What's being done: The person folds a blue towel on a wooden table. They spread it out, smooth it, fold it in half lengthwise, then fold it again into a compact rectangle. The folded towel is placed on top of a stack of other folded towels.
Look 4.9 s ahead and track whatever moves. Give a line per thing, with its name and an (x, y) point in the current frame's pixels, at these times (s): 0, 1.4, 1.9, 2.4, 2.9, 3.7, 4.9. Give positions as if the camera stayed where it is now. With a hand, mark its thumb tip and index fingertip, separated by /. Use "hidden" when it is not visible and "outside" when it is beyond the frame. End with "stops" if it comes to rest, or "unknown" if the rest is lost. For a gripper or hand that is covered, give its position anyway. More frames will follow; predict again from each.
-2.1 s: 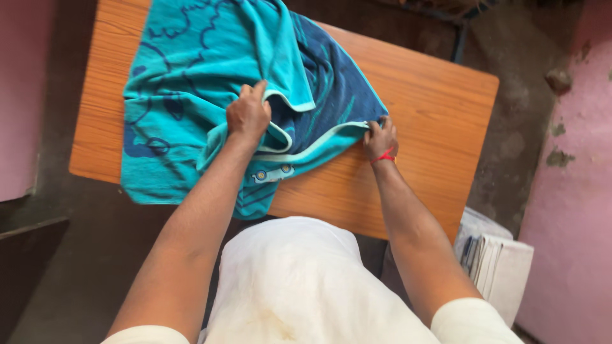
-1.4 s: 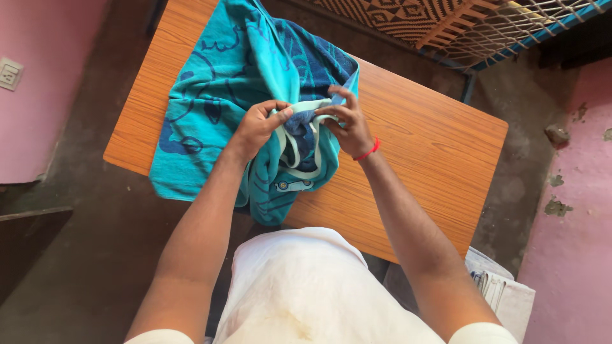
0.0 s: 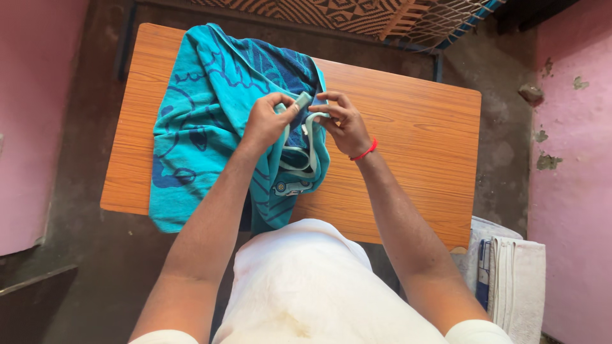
turquoise towel with dark blue cartoon print: (239, 122) (281, 117) (316, 135) (303, 137) (294, 133) (319, 108) (324, 94)
left hand: (297, 105)/(295, 107) (182, 78)/(182, 99) (210, 57)/(211, 62) (189, 110)/(182, 111) (245, 164)/(241, 160) (213, 106)/(212, 104) (200, 120)/(200, 121)
right hand: (315, 120)/(309, 110) (457, 87)/(458, 85) (493, 149)/(498, 150) (458, 154)/(462, 151) (396, 182)/(398, 180) (444, 168)/(447, 167) (429, 173)/(424, 172)

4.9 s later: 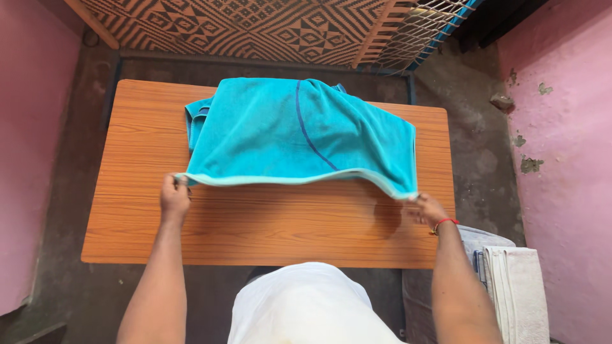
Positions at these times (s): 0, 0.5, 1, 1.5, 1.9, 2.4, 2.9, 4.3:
turquoise towel with dark blue cartoon print: (301, 134) (299, 82) (294, 174) (290, 78) (290, 132) (294, 144) (330, 73) (296, 164)
left hand: (183, 175)/(183, 176) (128, 103)/(130, 94) (175, 227)/(181, 232) (77, 94)/(80, 80) (152, 200)/(162, 198) (164, 123)/(156, 121) (72, 57)/(75, 38) (166, 260)/(169, 263)
right hand: (414, 195)/(410, 195) (478, 126)/(462, 118) (404, 235)/(403, 243) (509, 110)/(505, 103) (418, 208)/(409, 209) (434, 134)/(434, 130) (535, 127)/(533, 119) (419, 258)/(419, 258)

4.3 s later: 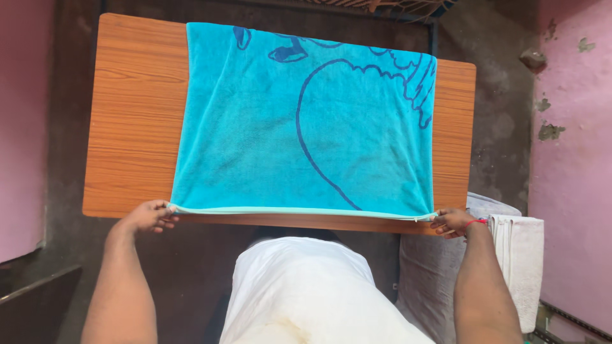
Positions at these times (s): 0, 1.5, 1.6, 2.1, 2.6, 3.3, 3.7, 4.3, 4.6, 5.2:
turquoise towel with dark blue cartoon print: (306, 119) (306, 131) (306, 131) (306, 131) (317, 125) (312, 112) (309, 107) (304, 99) (304, 103) (315, 94)
left hand: (174, 206)/(177, 209) (265, 118)/(258, 114) (258, 116)/(250, 113) (214, 89)/(186, 92) (214, 56)/(212, 56) outside unknown
right hand: (428, 219)/(428, 219) (359, 141)/(364, 137) (359, 138)/(364, 134) (371, 112)/(378, 111) (374, 119)/(380, 116) (373, 120)/(378, 117) (374, 119)/(379, 115) (397, 84)/(402, 85) (427, 42)/(430, 39) (438, 26)/(437, 33)

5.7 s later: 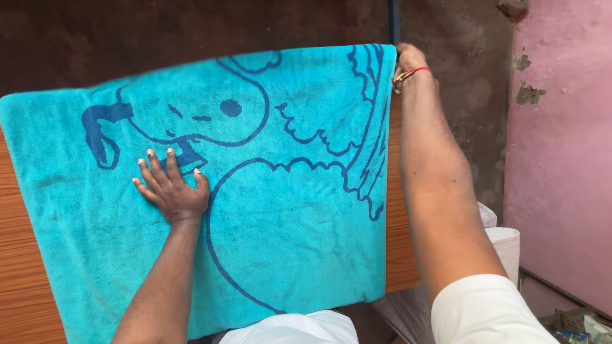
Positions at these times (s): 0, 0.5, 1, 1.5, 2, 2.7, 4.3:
turquoise towel with dark blue cartoon print: (215, 191) (216, 196) (208, 198) (204, 201) (205, 203) (217, 200) (208, 190)
left hand: (198, 170)/(171, 149) (197, 171)/(169, 148) (194, 169)/(166, 148) (192, 168)/(163, 148) (193, 166)/(165, 146) (208, 157)/(185, 138) outside
right hand: (395, 40)/(389, 50) (385, 36)/(385, 46) (386, 51)/(389, 49) (382, 58)/(393, 62) (382, 69)/(391, 69) (377, 79)/(381, 79) (442, 72)/(445, 66)

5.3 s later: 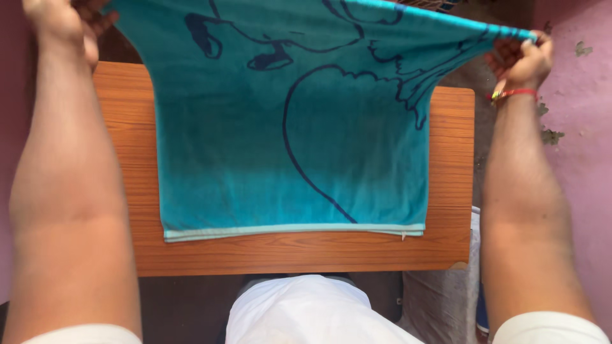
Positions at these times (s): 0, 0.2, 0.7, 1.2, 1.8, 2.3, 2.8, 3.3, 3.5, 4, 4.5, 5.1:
turquoise towel with dark blue cartoon print: (295, 110) (293, 127) (305, 162) (300, 169) (311, 167) (305, 163) (309, 171) (304, 166) (306, 165) (304, 164) (299, 158) (299, 158)
left hand: outside (67, 63)/(84, 58) (143, 179)/(138, 177) (160, 221)/(152, 219) (132, 222)/(144, 206) (169, 229)/(172, 225) (150, 197)/(156, 190) (175, 229)/(178, 226) (170, 229)/(174, 227) (180, 230)/(181, 231) (206, 226)/(187, 213) (203, 225)/(181, 209)
right hand: (530, 41)/(529, 32) (521, 94)/(511, 94) (478, 185)/(485, 184) (453, 213)/(458, 210) (480, 203)/(478, 204) (440, 218)/(442, 216) (474, 192)/(466, 190) (441, 218)/(442, 216) (450, 215)/(450, 213) (441, 218)/(442, 218) (417, 213)/(433, 202) (418, 213)/(442, 201)

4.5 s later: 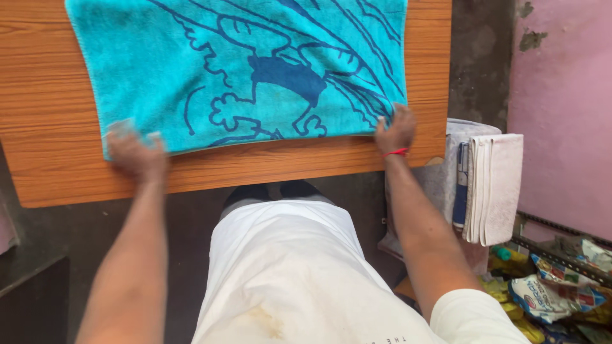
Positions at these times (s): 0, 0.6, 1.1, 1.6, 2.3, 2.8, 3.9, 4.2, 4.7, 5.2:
left hand: (150, 137)/(124, 122) (147, 137)/(118, 120) (166, 98)/(136, 76) (113, 5)/(96, 16) (183, 34)/outside (250, 75)/(231, 46) (225, 71)/(206, 41) (223, 71)/(205, 40) (225, 74)/(206, 44) (280, 86)/(273, 55)
right hand: (380, 117)/(395, 102) (381, 118)/(406, 103) (301, 97)/(316, 69) (289, 83)/(306, 58) (291, 84)/(304, 56) (302, 92)/(318, 64) (349, 8)/outside (352, 25)/outside (309, 75)/(326, 43) (320, 86)/(343, 60)

